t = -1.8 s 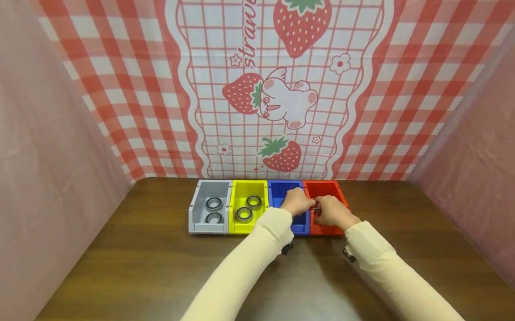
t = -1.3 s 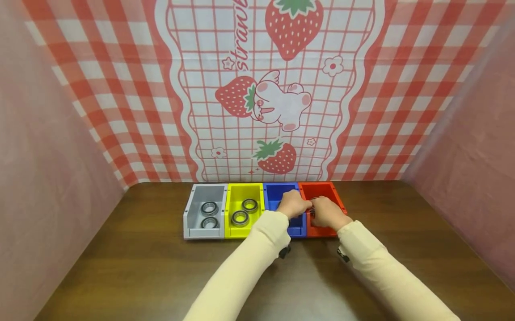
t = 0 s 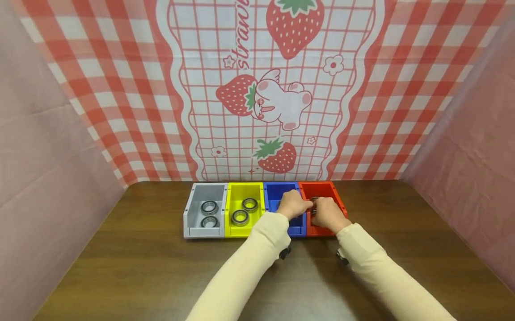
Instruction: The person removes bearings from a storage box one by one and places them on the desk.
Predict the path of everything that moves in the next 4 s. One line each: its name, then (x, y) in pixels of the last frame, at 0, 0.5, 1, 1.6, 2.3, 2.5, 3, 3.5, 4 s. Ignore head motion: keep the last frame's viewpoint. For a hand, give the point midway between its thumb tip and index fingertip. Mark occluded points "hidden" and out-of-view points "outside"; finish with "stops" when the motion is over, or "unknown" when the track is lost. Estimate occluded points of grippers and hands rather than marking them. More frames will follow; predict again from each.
steel ball bearing: (314, 210) (316, 210) (323, 212) (335, 221) (346, 233) (346, 238) (343, 246) stops
right hand: (318, 215) (317, 210) (321, 211) (334, 221) (343, 234) (343, 238) (342, 245) stops

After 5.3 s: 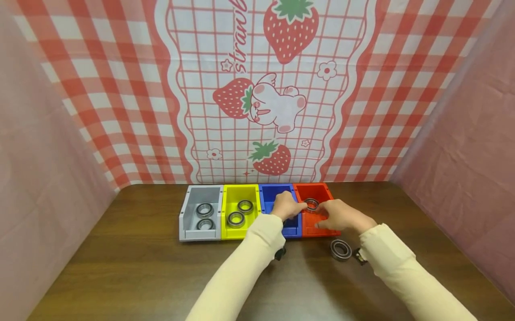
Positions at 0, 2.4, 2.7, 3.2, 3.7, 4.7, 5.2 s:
steel ball bearing: (311, 205) hidden hidden (311, 208) (319, 207) (345, 239) (352, 261)
right hand: (319, 221) (313, 212) (312, 214) (312, 212) (318, 208) (340, 242) (349, 264)

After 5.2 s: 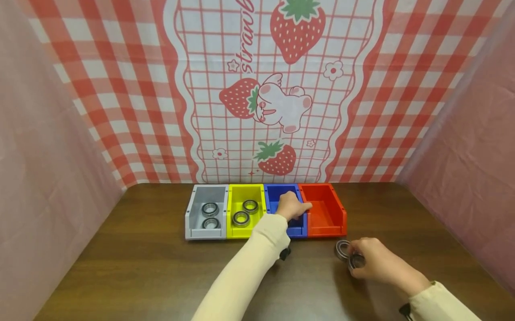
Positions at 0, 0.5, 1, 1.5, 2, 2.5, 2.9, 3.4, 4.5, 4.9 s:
steel ball bearing: (357, 261) (361, 272) (362, 272) (365, 273) (366, 274) (363, 282) stops
left hand: (310, 208) (310, 208) (310, 207) (291, 194) (273, 203) stops
right hand: (355, 264) (359, 274) (358, 275) (357, 276) (360, 278) (352, 270) (325, 245) (292, 221) (283, 222) (281, 222)

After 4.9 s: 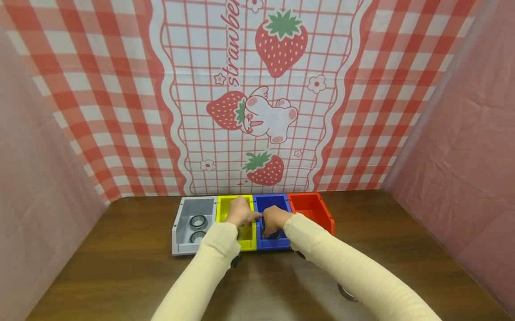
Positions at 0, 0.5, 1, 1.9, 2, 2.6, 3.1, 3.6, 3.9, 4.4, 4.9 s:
steel ball bearing: (273, 234) (273, 234) (274, 233) (283, 234) (285, 236) (293, 241) (303, 256) (307, 261) (307, 261) (308, 260) (310, 263)
right hand: (271, 231) (272, 228) (271, 228) (280, 231) (282, 232) (293, 245) (302, 256) (306, 263) (307, 263) (308, 263) (299, 246)

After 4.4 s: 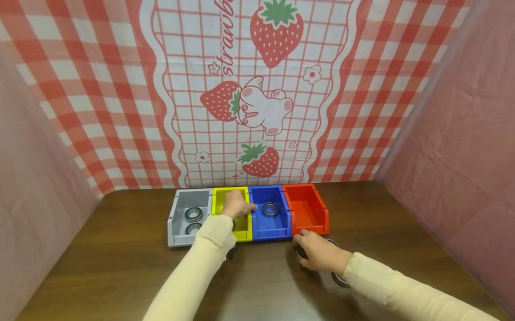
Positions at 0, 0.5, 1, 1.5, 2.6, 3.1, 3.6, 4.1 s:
right hand: (303, 253) (294, 237) (270, 215) (273, 210) (268, 215) (268, 211) (270, 211) (272, 220)

